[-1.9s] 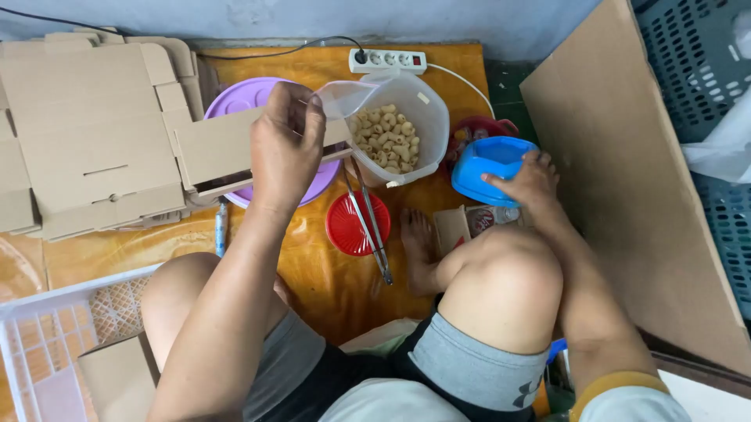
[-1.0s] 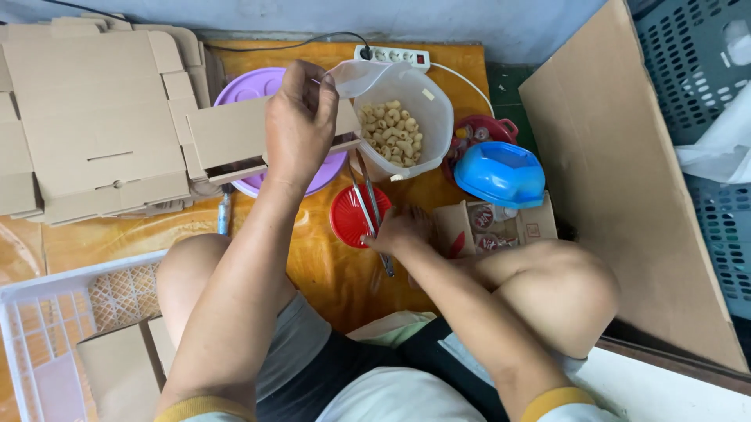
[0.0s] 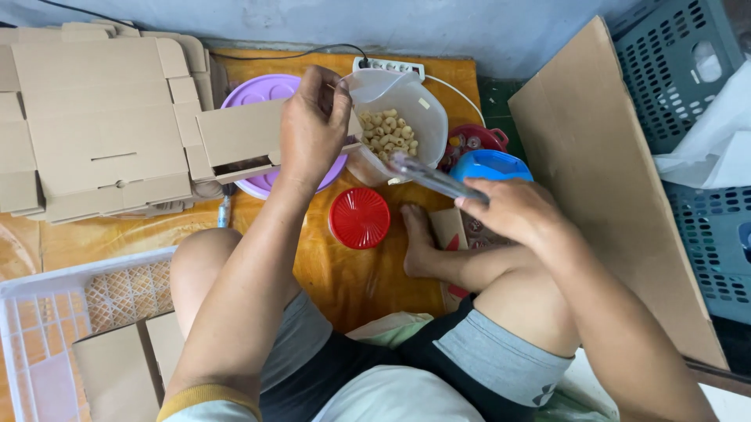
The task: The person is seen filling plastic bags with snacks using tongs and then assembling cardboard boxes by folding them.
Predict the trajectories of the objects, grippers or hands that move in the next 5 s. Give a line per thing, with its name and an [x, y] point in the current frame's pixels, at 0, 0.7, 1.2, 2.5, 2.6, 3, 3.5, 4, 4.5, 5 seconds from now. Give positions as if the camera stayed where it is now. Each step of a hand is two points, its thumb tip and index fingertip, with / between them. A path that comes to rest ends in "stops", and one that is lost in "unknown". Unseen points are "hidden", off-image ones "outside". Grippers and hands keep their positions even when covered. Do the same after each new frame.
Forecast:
metal tongs: [444, 184] [447, 128] [440, 130] [467, 57] [468, 57] [486, 65] [425, 132] [435, 116] [493, 57] [463, 64]
small clear zip bag: [370, 89] [400, 91] [401, 94] [388, 93] [388, 92] [392, 83] [394, 84] [392, 89] [392, 93] [389, 98]
left hand: [343, 90]/[339, 92] [373, 92]/[373, 91] [376, 93]/[371, 93] [369, 87]/[362, 92] [370, 86]/[362, 92] [366, 75]/[359, 81] [365, 80]/[360, 83] [367, 85]/[360, 89] [367, 88]/[358, 90] [365, 90]/[359, 95]
right hand: [462, 199]/[468, 181] [447, 151]/[449, 143] [444, 155]/[448, 150] [517, 152]/[513, 114] [519, 152]/[514, 115] [527, 141]/[531, 114] [448, 164]/[447, 153] [469, 153]/[465, 143] [558, 151]/[558, 119] [526, 159]/[525, 124]

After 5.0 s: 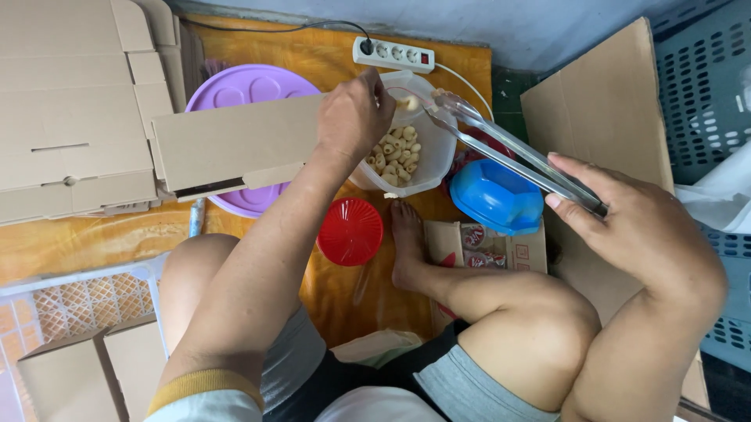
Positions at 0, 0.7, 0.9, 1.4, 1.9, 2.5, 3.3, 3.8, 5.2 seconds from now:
metal tongs: [514, 152] [440, 175] [429, 176] [425, 172] [533, 145] [499, 162] [495, 147] [435, 165] [489, 153]
right hand: [559, 206]/[562, 161] [464, 189]/[463, 177] [454, 192]/[453, 176] [449, 187]/[450, 173] [574, 196]/[581, 164] [549, 211]/[544, 165] [533, 184]/[535, 151] [455, 174]/[452, 155] [538, 197]/[541, 150]

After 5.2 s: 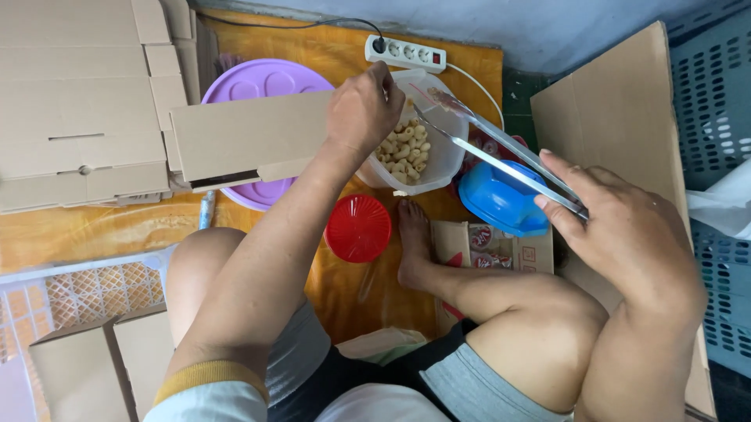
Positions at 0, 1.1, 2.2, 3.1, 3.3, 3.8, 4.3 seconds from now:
metal tongs: [502, 155] [450, 143] [550, 144] [524, 151] [524, 147] [439, 148] [428, 148]
right hand: [550, 200]/[554, 154] [480, 161]/[476, 140] [588, 200]/[596, 160] [571, 203]/[582, 156] [560, 188]/[570, 153] [464, 169]/[463, 148] [454, 168]/[454, 152]

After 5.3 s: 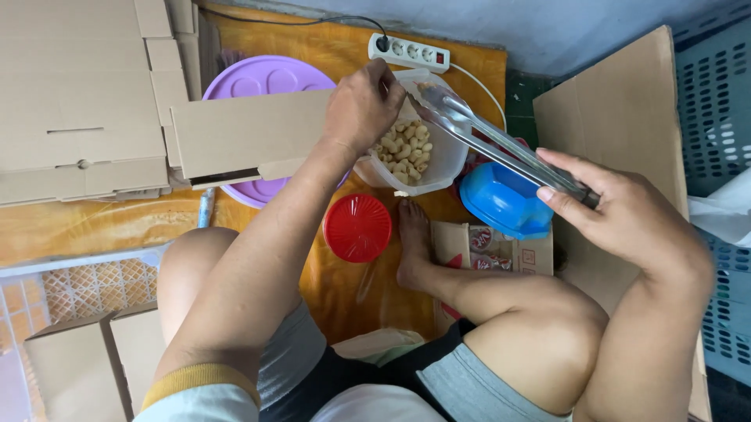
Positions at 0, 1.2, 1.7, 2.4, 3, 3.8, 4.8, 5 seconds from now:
metal tongs: [499, 145] [444, 156] [544, 145] [539, 138] [464, 151] [449, 132] [519, 156] [519, 156]
right hand: [553, 200]/[547, 155] [469, 176]/[466, 157] [583, 205]/[590, 159] [577, 198]/[592, 150] [484, 174]/[485, 149] [461, 154]/[466, 144] [564, 211]/[561, 163] [551, 205]/[547, 161]

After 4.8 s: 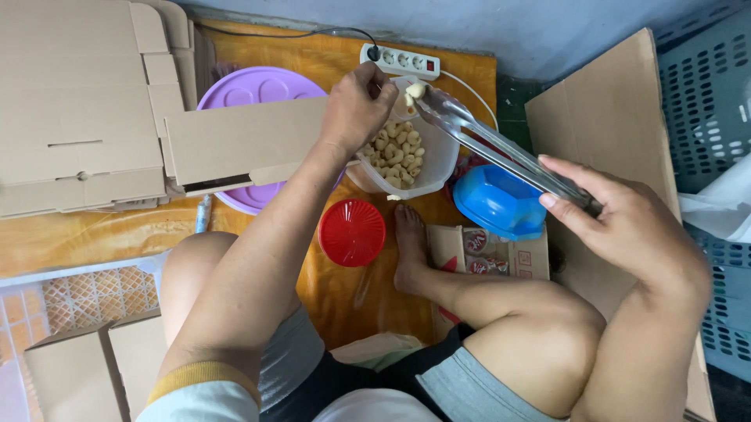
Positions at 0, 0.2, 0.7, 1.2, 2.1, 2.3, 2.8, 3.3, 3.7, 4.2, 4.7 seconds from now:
blue plastic lid: [500, 202] [500, 202] [500, 202] [500, 202] [500, 202] [500, 202] [513, 202] [514, 204] [531, 184] [460, 128] [431, 132]
metal tongs: [502, 150] [498, 149] [546, 120] [456, 228] [360, 253] [365, 239] [374, 248] stops
small clear zip bag: [405, 102] [406, 104] [410, 90] [369, 57] [306, 94] [307, 93] [315, 94] [313, 91] [315, 89] [324, 89] [323, 83]
left hand: [388, 89]/[382, 92] [390, 89]/[386, 94] [383, 70]/[386, 80] [336, 40]/[335, 53] [265, 70]/[266, 85] [270, 70]/[271, 84] [277, 69]/[275, 86] [277, 70]/[273, 85] [280, 67]/[278, 80] [290, 66]/[288, 76] [287, 61]/[287, 75]
right hand: [554, 207]/[549, 161] [541, 201]/[535, 160] [568, 178]/[576, 143] [496, 240]/[484, 214] [375, 256]/[395, 242] [371, 258]/[389, 242] [489, 197]/[512, 181] [509, 213]/[516, 193] [518, 199]/[537, 174] [441, 159]/[463, 135] [409, 165]/[428, 140]

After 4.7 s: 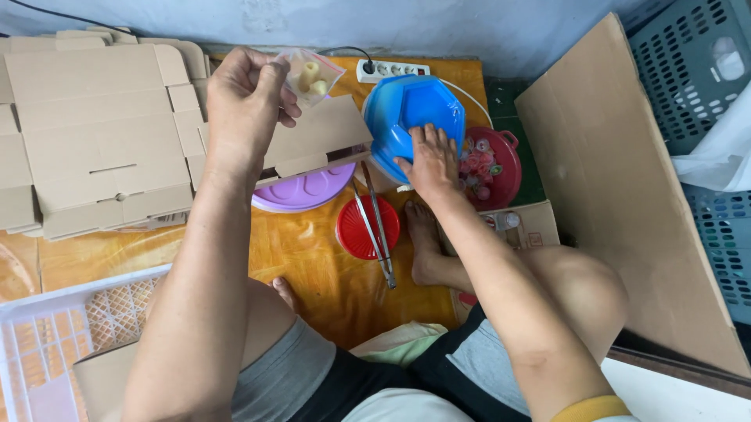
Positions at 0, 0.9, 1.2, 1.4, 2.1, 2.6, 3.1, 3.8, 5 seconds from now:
small clear zip bag: [311, 77] [351, 102] [379, 120] [381, 109] [384, 144] [382, 143] [385, 152] [373, 140] [335, 199]
folded cardboard box: [287, 141] [287, 141] [287, 141] [287, 141] [287, 141] [287, 141] [287, 141] [287, 141] [268, 138]
left hand: [279, 62]/[280, 73] [320, 88]/[324, 97] [335, 88]/[341, 106] [375, 143]/[354, 81] [386, 150]/[386, 143] [388, 159]/[383, 141] [362, 128]/[372, 122] [341, 119]/[341, 118] [229, 166]/[217, 128]
right hand: [398, 160]/[413, 135] [386, 131]/[391, 78] [417, 106]/[413, 101] [434, 100]/[430, 88] [411, 141]/[406, 115] [418, 143]/[420, 134] [425, 136]/[412, 132] [414, 124]/[412, 104] [358, 174]/[357, 176]

